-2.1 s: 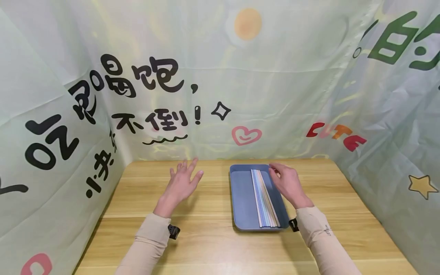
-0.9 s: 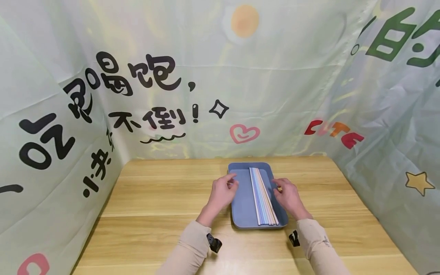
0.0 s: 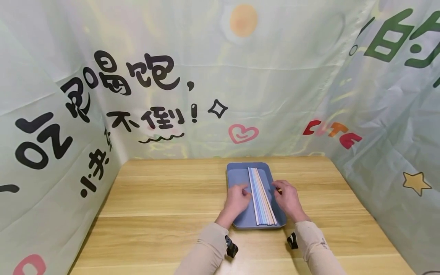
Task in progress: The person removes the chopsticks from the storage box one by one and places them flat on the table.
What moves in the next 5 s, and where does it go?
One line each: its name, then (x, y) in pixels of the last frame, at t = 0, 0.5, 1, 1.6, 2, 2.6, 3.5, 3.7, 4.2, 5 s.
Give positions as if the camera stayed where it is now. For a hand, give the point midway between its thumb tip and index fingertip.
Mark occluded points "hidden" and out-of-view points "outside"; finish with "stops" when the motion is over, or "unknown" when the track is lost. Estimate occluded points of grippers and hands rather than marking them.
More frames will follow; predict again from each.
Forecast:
pale pink chopstick: (252, 196) (252, 196) (252, 196) (252, 196) (249, 196) (248, 196) (235, 188) (230, 188) (219, 191) (215, 196)
left hand: (253, 191) (255, 195) (257, 197) (256, 198) (255, 201) (255, 202) (240, 191) (235, 191) (224, 193) (220, 198)

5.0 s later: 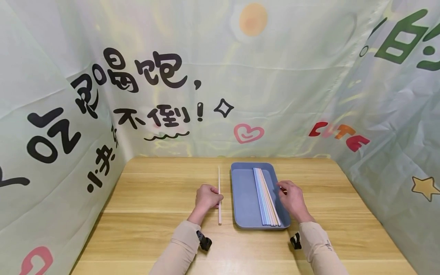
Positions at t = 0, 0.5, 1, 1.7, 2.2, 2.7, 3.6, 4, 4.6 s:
left hand: (224, 197) (225, 198) (227, 188) (249, 184) (258, 189) (260, 194) (262, 198) stops

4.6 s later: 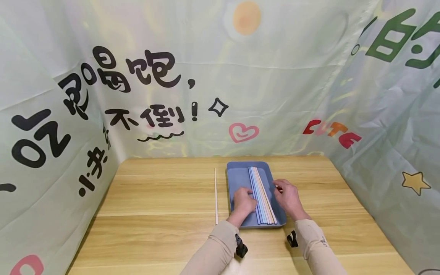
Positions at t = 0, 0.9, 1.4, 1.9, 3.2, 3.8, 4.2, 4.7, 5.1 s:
blue chopstick: (254, 195) (252, 195) (250, 195) (250, 195) (229, 189) (215, 191) (210, 193) stops
left hand: (257, 198) (258, 199) (258, 200) (258, 198) (233, 190) (219, 193) (215, 194) stops

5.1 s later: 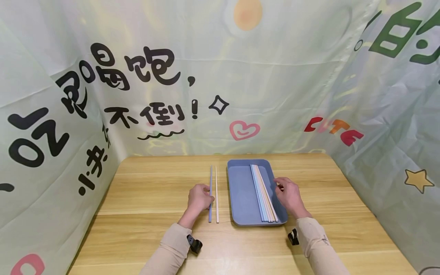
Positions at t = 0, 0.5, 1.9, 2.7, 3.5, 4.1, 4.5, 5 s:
left hand: (215, 195) (215, 196) (242, 185) (259, 193) (260, 196) (260, 197) (261, 198) (261, 201)

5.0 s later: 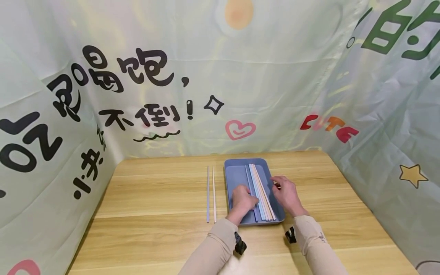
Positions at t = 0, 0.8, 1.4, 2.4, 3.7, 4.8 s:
blue chopstick: (251, 193) (252, 190) (240, 184) (210, 189) (201, 194) (201, 194)
left hand: (258, 200) (259, 193) (245, 190) (215, 191) (206, 198) (207, 198)

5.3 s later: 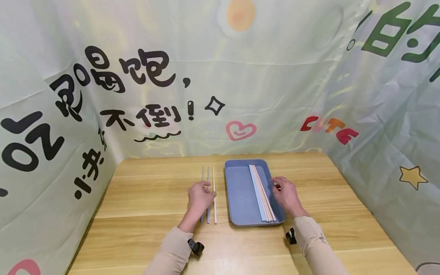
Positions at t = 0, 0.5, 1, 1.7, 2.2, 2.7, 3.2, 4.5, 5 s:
light blue chopstick: (256, 192) (256, 192) (256, 192) (256, 192) (256, 192) (255, 193) (254, 193) (251, 192) (243, 185)
left hand: (216, 190) (236, 188) (247, 190) (257, 194) (260, 196) (259, 196) (260, 196) (257, 198) (247, 191)

